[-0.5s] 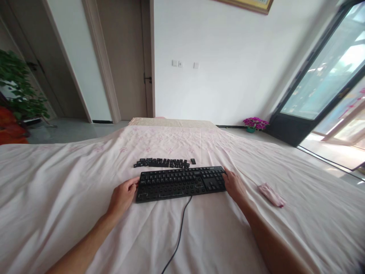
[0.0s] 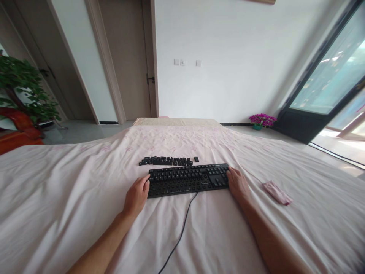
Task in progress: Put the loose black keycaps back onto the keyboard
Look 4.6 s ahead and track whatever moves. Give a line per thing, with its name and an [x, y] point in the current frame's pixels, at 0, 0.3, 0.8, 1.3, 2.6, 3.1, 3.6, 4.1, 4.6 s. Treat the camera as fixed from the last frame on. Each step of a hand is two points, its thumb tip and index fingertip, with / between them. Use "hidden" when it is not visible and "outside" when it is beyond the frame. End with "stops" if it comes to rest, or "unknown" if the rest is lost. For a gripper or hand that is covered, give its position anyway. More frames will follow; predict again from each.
left hand: [149, 182]/[152, 174] [161, 190]/[161, 175] [165, 197]/[171, 182] [150, 179]/[154, 173] [149, 178]/[150, 171] [150, 178]/[150, 169] [146, 179]/[149, 170] [144, 181]/[151, 171] [144, 182]/[153, 174]

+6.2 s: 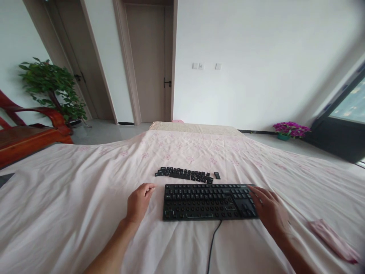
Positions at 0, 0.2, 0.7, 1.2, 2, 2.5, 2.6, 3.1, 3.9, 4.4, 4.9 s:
wide black keycap: [164, 168] [164, 168] [165, 165] [172, 159] [175, 160] [169, 177] [169, 179] [169, 197] stops
left hand: [154, 188]/[156, 187] [152, 186]/[151, 188] [147, 181]/[148, 191] [147, 181]/[149, 189] [148, 181]/[150, 189] [148, 182]/[150, 189] stops
right hand: [251, 193]/[247, 186] [206, 179]/[203, 177] [165, 164]/[165, 165] [173, 159]/[174, 159] [176, 161]/[174, 160] [170, 178]/[169, 179] [170, 179]/[169, 181] [171, 195]/[170, 194] [168, 204]/[166, 204] [168, 204]/[166, 205] [167, 204]/[169, 207]

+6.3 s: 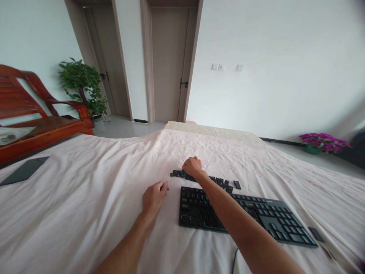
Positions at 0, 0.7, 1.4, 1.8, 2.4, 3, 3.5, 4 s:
small black keycap: [184, 169] [193, 165] [192, 202] stops
small black keycap: [187, 172] [187, 172] [187, 172] [187, 172] [187, 172] [189, 170] [194, 166] [194, 165]
right hand: [185, 166]/[185, 167] [194, 166]/[193, 165] [196, 207]/[192, 204] [194, 210]/[195, 212] [203, 221]/[190, 213] [189, 168]/[188, 169] [196, 166]/[195, 165] [195, 167]/[194, 166]

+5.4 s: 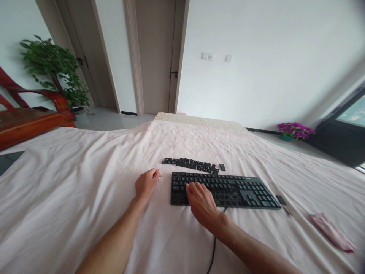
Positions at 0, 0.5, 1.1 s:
right hand: [195, 196]/[187, 194] [194, 162]/[190, 162] [184, 153]/[183, 153]

